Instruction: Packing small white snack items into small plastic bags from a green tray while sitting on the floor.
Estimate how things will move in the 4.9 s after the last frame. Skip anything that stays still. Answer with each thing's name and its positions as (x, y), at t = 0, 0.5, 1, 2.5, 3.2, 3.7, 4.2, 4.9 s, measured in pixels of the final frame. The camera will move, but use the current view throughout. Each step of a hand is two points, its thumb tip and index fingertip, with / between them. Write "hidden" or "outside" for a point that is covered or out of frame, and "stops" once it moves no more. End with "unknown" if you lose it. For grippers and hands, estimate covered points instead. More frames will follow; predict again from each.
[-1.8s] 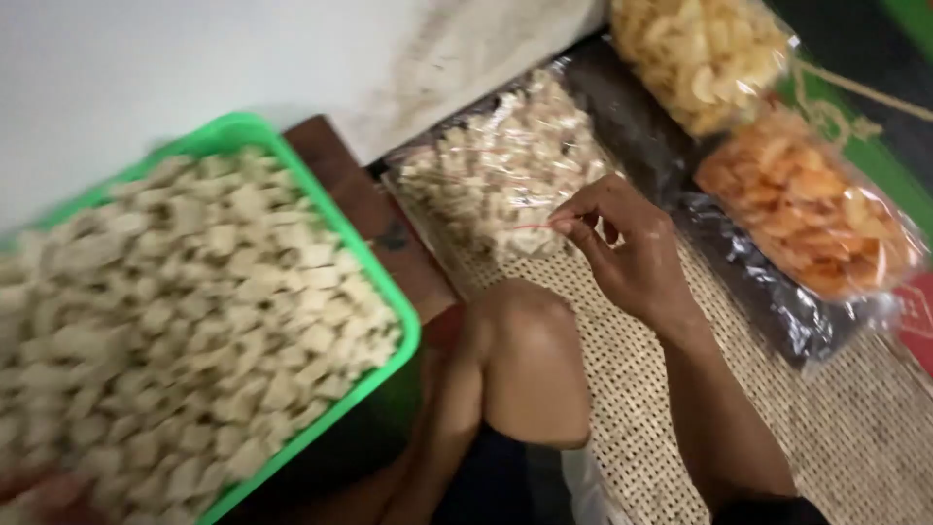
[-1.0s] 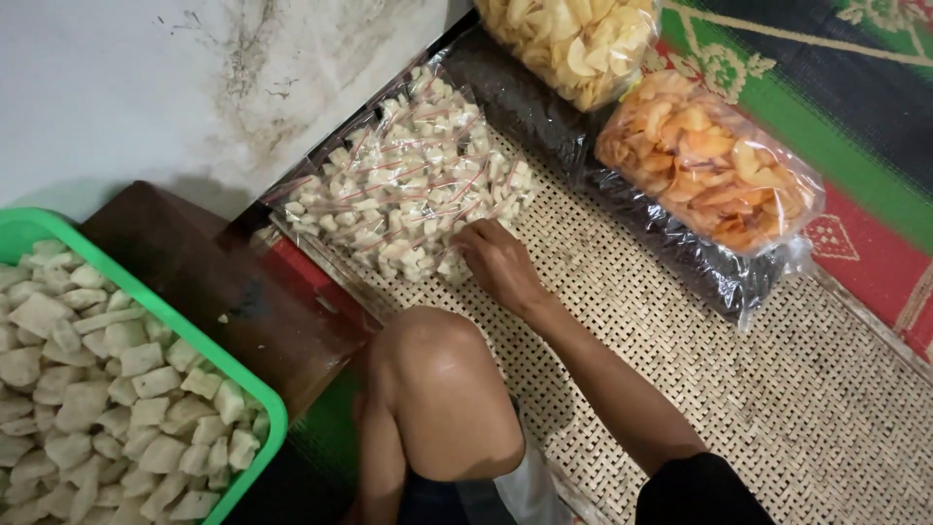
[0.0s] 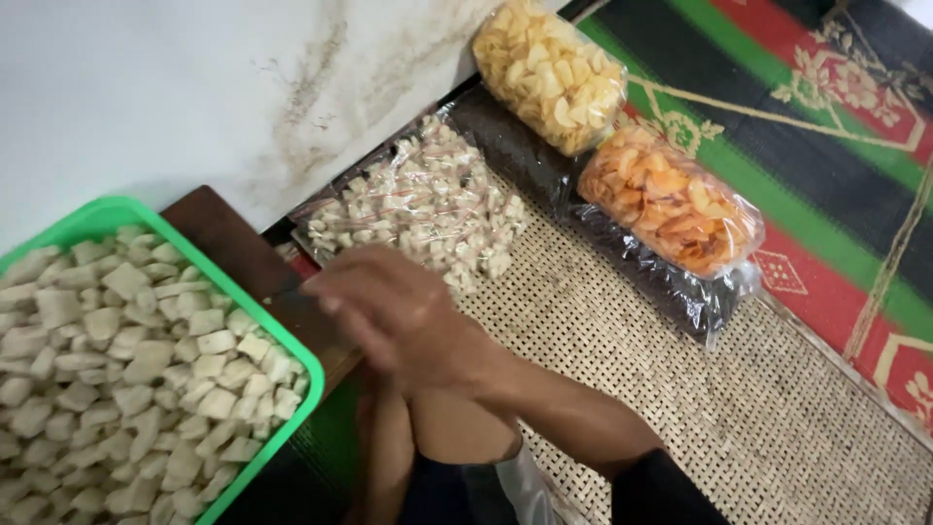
left hand: (395, 374)/(389, 349) outside outside outside outside outside outside outside
right hand: (340, 300)/(318, 289) (189, 500)/(148, 489) outside outside outside outside outside outside

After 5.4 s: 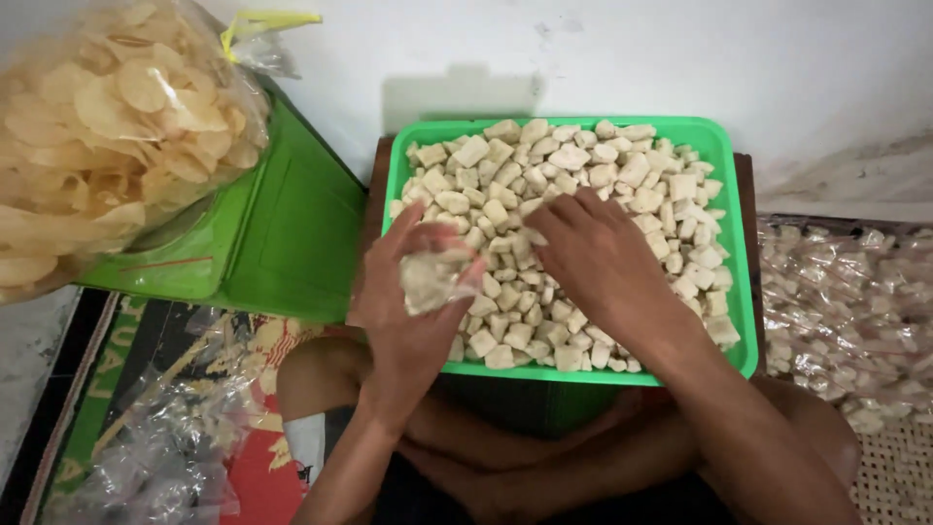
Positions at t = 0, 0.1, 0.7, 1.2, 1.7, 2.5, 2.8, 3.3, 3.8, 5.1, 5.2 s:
small clear zip bag with red seal: (434, 280) (458, 260) (498, 232) (500, 240) (499, 240) (512, 262) (512, 260) (520, 247) (513, 249) (521, 256) (520, 259)
left hand: (478, 275)/(416, 207) (493, 266)/(445, 190) (531, 226)/(494, 168) (524, 228)/(493, 177) (526, 231)/(492, 180) (534, 271)/(528, 209) (545, 256)/(529, 203) (556, 265)/(516, 195) (534, 254)/(498, 192) (537, 279)/(517, 221) (537, 285)/(522, 221)
right hand: (538, 253)/(529, 219) (546, 253)/(542, 226) (554, 274)/(534, 239) (549, 272)/(539, 265) (537, 269)/(539, 247) (535, 269)/(552, 242) (530, 258)/(533, 246) (555, 254)/(537, 251) (563, 272)/(544, 249) (573, 278)/(580, 235) (571, 277)/(582, 239)

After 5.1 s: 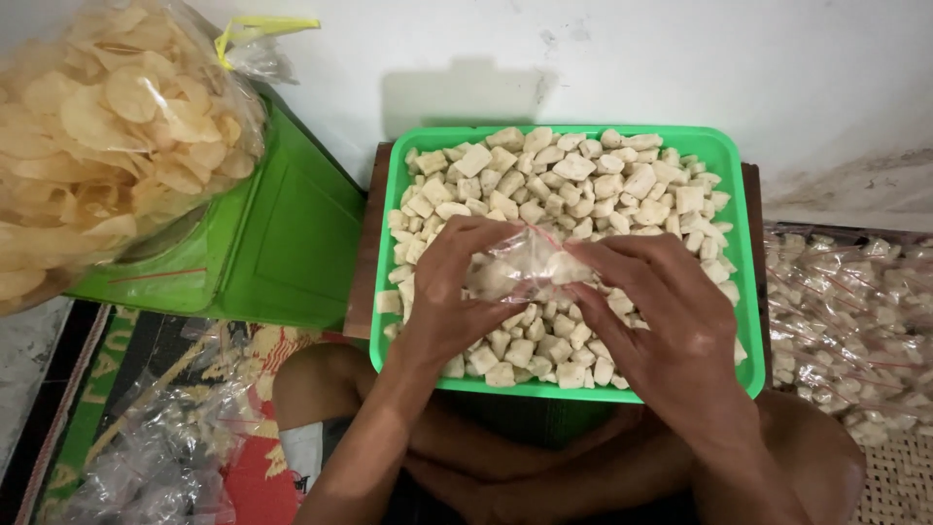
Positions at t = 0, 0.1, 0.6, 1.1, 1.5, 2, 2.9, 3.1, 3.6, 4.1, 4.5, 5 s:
small clear zip bag with red seal: (518, 265) (517, 268) (510, 263) (509, 264) (515, 274) (491, 259) (497, 264) (501, 262) (511, 276) stops
small white snack piece: (567, 267) (563, 267) (521, 263) hidden hidden hidden hidden hidden hidden hidden hidden hidden
small white snack piece: hidden hidden hidden hidden hidden hidden hidden (599, 263) (529, 269) hidden hidden hidden
left hand: (534, 288)/(513, 230) (533, 294)/(519, 230) (534, 286)/(510, 227) (534, 292)/(510, 223) (548, 307)/(525, 228) (514, 273)/(482, 216) (526, 267)/(491, 219) (523, 275)/(498, 224) (536, 299)/(523, 234) (538, 304)/(528, 235) (529, 293)/(515, 230) (539, 275)/(517, 229)
right hand: (572, 290)/(580, 247) (570, 289)/(582, 252) (557, 296)/(566, 266) (518, 327)/(526, 260) (505, 327)/(507, 269) (572, 274)/(563, 253) (548, 285)/(559, 272) (611, 273)/(625, 271) (551, 289)/(544, 255) (506, 329)/(507, 261) (605, 258)/(598, 250) (572, 291)/(569, 268)

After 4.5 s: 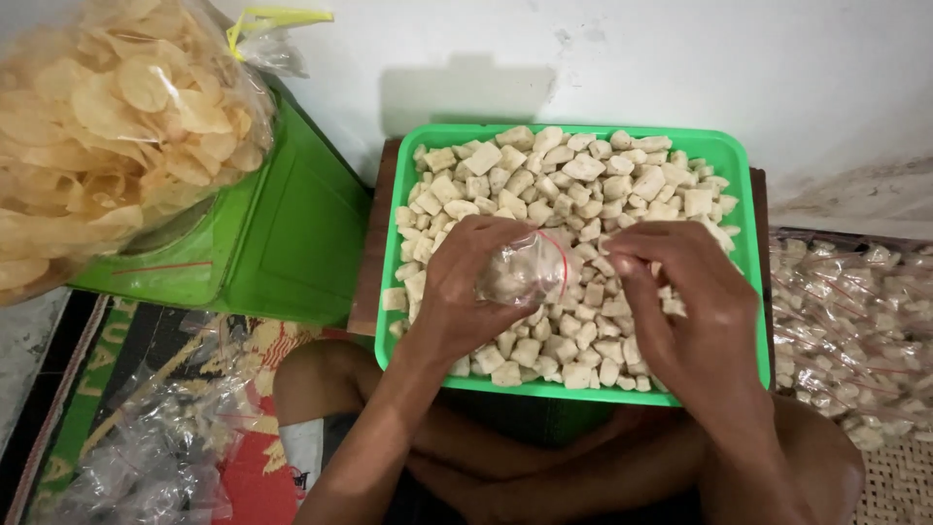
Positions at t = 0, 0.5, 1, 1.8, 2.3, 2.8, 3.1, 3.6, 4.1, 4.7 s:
small white snack piece: hidden hidden hidden hidden hidden hidden hidden hidden (620, 271) (538, 268)
left hand: (536, 294)/(525, 231) (548, 276)/(528, 230) (550, 274)/(528, 228) (542, 292)/(529, 229) (548, 299)/(533, 230) (544, 288)/(525, 224) (542, 293)/(526, 225) (555, 276)/(535, 225) (545, 290)/(531, 229) (546, 298)/(536, 231)
right hand: (615, 261)/(609, 252) (578, 293)/(576, 270) (592, 271)/(601, 249) (569, 299)/(565, 277) (533, 318)/(547, 281) (634, 260)/(630, 245) (617, 276)/(628, 261) (602, 269)/(613, 265) (636, 275)/(639, 267) (555, 299)/(558, 279)

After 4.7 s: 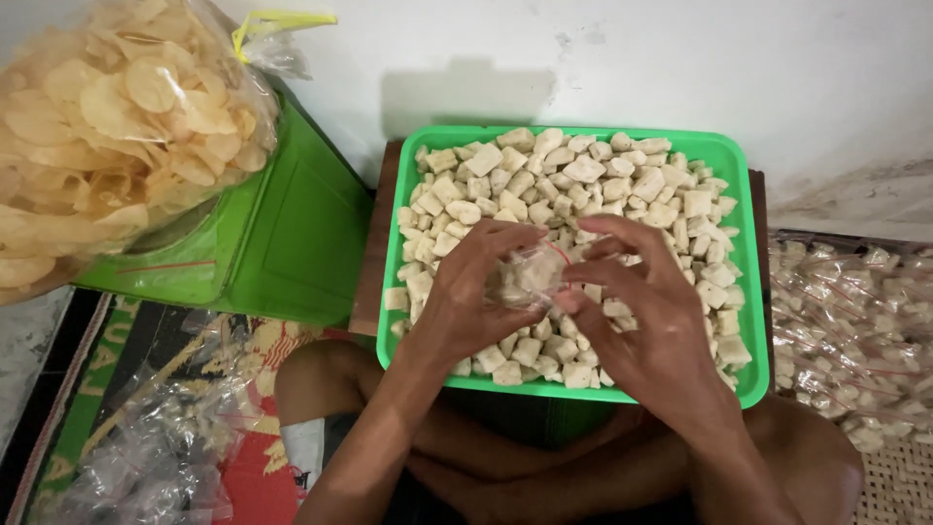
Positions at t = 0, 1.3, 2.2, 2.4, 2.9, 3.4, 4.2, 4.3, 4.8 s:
small white snack piece: hidden hidden hidden hidden (568, 277) (541, 270) hidden hidden hidden
left hand: (549, 298)/(541, 231) (547, 308)/(539, 231) (558, 285)/(536, 223) (561, 288)/(537, 224) (544, 296)/(540, 228) (554, 305)/(549, 229) (557, 323)/(548, 230) stops
right hand: (559, 299)/(562, 279) (524, 330)/(521, 264) (558, 305)/(569, 291) (559, 304)/(576, 290) (585, 293)/(582, 263) (567, 302)/(559, 267) (544, 322)/(562, 292) (544, 321)/(568, 307) (540, 325)/(544, 288)

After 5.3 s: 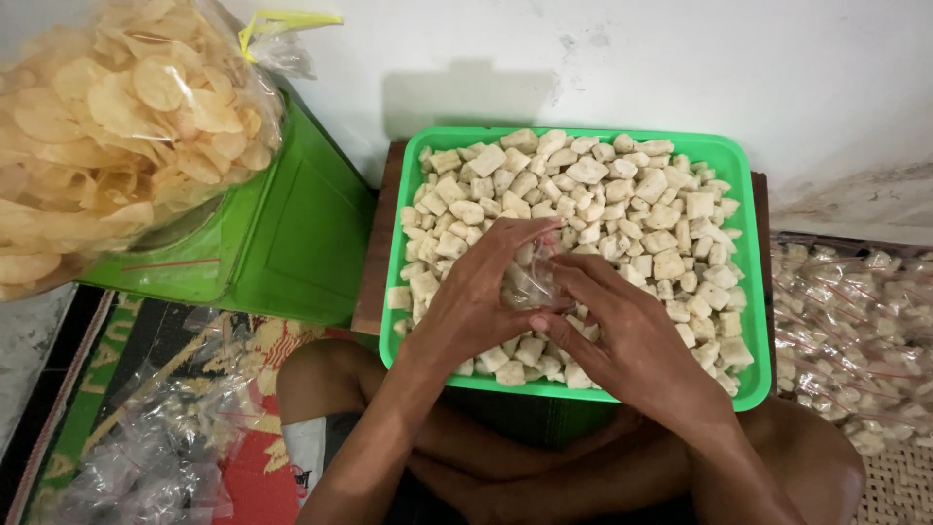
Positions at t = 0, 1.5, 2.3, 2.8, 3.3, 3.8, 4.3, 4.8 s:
left hand: (558, 315)/(554, 224) (570, 308)/(532, 219) (562, 292)/(532, 216) (563, 290)/(529, 215) (564, 305)/(539, 221) (567, 305)/(543, 221) (567, 309)/(545, 220) (562, 289)/(530, 206)
right hand: (536, 325)/(541, 287) (543, 325)/(552, 310) (529, 335)/(541, 314) (532, 336)/(540, 314) (556, 299)/(565, 276) (567, 296)/(576, 267) (537, 316)/(543, 282) (589, 287)/(585, 263)

